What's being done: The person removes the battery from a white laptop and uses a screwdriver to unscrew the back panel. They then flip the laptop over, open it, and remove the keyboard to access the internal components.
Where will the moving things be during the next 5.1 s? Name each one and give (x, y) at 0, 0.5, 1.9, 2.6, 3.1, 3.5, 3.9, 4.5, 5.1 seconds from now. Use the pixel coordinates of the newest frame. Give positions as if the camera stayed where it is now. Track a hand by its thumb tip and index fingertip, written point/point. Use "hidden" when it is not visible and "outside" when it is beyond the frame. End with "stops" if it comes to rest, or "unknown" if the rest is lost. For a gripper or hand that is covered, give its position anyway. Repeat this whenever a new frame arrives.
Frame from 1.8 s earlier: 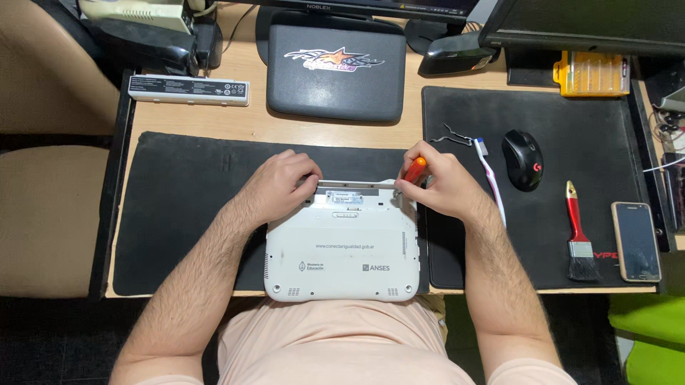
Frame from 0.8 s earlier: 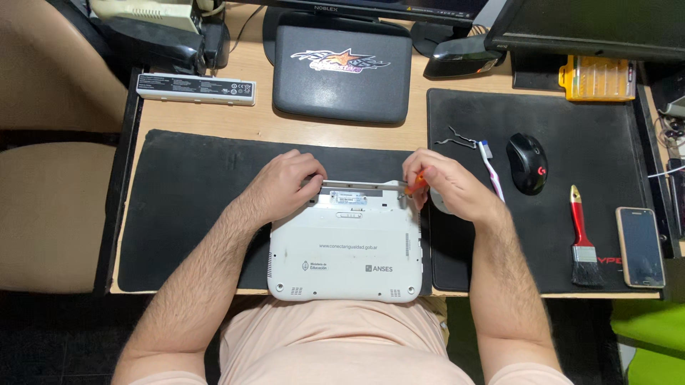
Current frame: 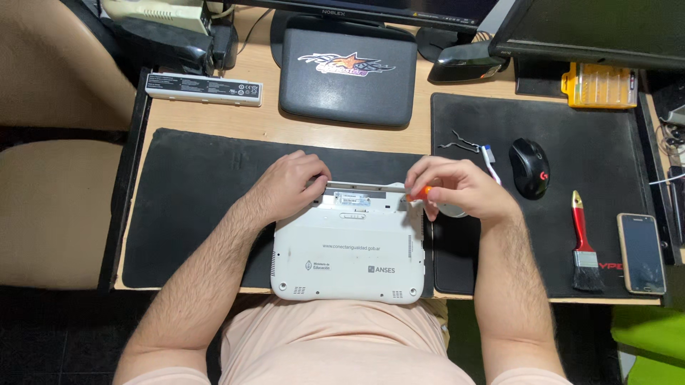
red and orange screwdriver: (421, 194) (421, 183) (422, 185) (420, 183) (422, 180) (429, 174) (472, 155) (473, 154) (389, 175)
right hand: (422, 196)/(413, 197) (426, 182)/(413, 183) (430, 178)/(414, 170) (427, 176)/(408, 178) (412, 197)/(410, 174) (425, 179)/(418, 163) (456, 169)/(463, 145) (456, 174)/(460, 164) (379, 188)/(380, 169)

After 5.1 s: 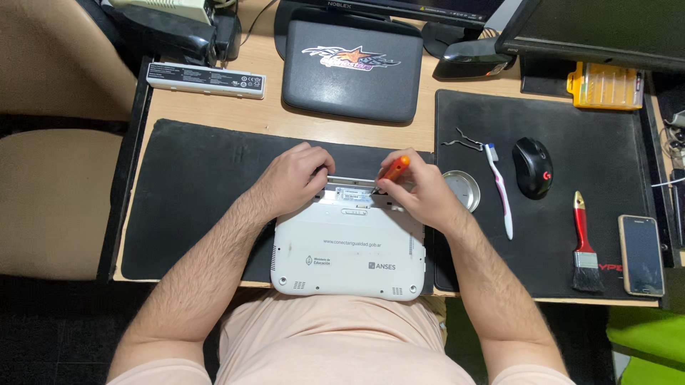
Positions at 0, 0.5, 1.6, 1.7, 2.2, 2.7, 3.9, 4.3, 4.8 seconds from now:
red and orange screwdriver: (393, 171) (392, 175) (386, 183) (387, 185) (390, 184) (388, 188) (388, 182) stops
right hand: (382, 184)/(384, 165) (381, 186)/(385, 174) (382, 183)/(380, 171) (386, 183)/(381, 173) (398, 181)/(390, 162) (392, 184)/(393, 178) (399, 174)/(380, 173) (395, 180)/(377, 166) (393, 179)/(380, 179)

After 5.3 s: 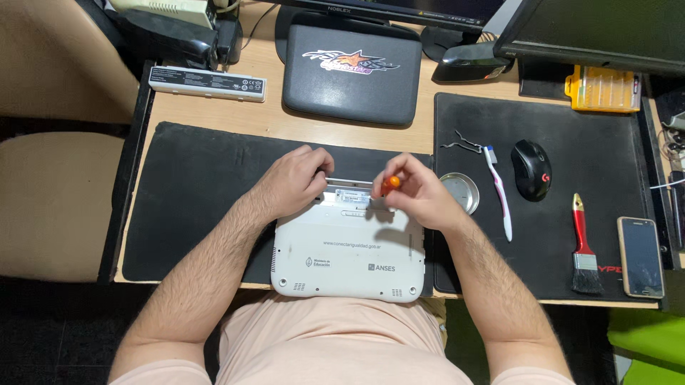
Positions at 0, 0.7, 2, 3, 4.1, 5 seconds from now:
red and orange screwdriver: (389, 186) (386, 175) (442, 155) (312, 167) (313, 174) (312, 176)
left hand: (322, 174)/(325, 173) (323, 172)/(328, 172) (315, 168)/(319, 170) (298, 166)/(301, 176) (300, 163)/(300, 180) (298, 166)/(299, 175)
right hand: (381, 198)/(381, 176) (388, 179)/(374, 156) (420, 177)/(419, 163) (308, 180)/(306, 158) (303, 181)/(303, 163) (311, 173)/(296, 166)

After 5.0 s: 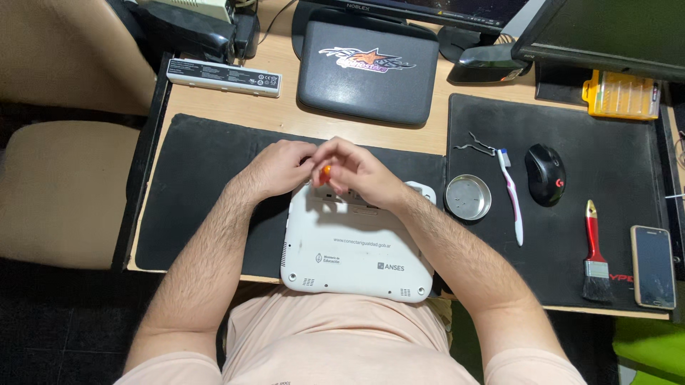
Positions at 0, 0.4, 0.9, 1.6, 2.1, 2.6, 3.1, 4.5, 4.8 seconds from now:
right hand: (325, 170)/(310, 162) (326, 165)/(314, 166) (324, 175)/(305, 154) (324, 166)/(310, 153) (323, 166)/(310, 156) (324, 165)/(310, 154) (326, 161)/(308, 152) (318, 179)/(316, 164) (315, 191)/(308, 165)

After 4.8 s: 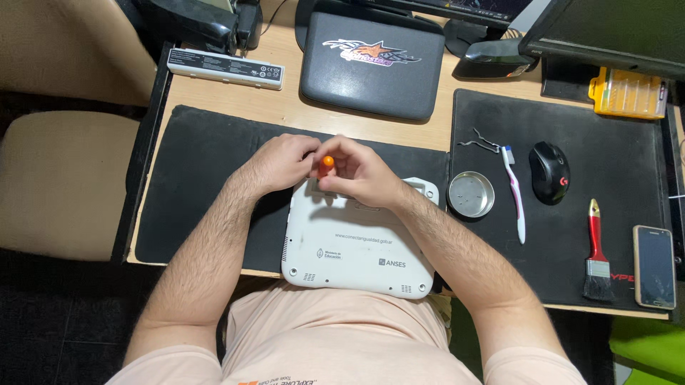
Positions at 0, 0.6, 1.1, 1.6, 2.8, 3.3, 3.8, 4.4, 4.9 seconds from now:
red and orange screwdriver: (325, 167) (326, 160) (327, 158) (327, 159) (347, 152) (508, 154) (499, 158) (484, 189) (472, 271)
left hand: (314, 158)/(312, 169) (316, 157)/(309, 166) (315, 155)/(311, 167) (314, 156)/(314, 168) (315, 155)/(317, 166) (311, 155)/(320, 165) (309, 156)/(318, 166) (319, 158)/(317, 168) (340, 236)/(344, 219)
right hand: (317, 186)/(311, 159) (319, 168)/(313, 154) (321, 166)/(313, 153) (321, 166)/(315, 156) (339, 159)/(335, 148) (477, 172)/(482, 166) (478, 177)/(486, 173) (460, 198)/(455, 195) (473, 272)/(490, 246)

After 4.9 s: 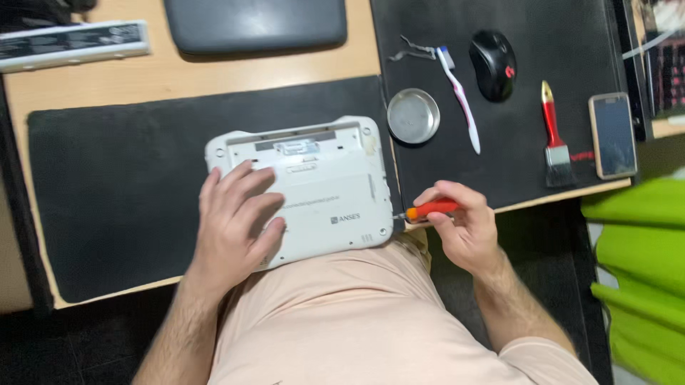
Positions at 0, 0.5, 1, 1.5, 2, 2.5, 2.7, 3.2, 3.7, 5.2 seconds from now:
red and orange screwdriver: (428, 211) (407, 238) (407, 238) (400, 240) (412, 241) (408, 243) (412, 245) (411, 242) (415, 240) (412, 247)
left hand: (282, 218)/(281, 198) (282, 228)/(283, 212) stops
right hand: (430, 211)/(440, 179) (400, 241)/(405, 233) (399, 244)/(408, 233) (411, 246)/(401, 246) (415, 254)/(424, 235) (423, 243)/(401, 243) (416, 254)/(411, 241) (429, 238)/(398, 235) (426, 244)/(416, 238) (413, 271)/(409, 234)

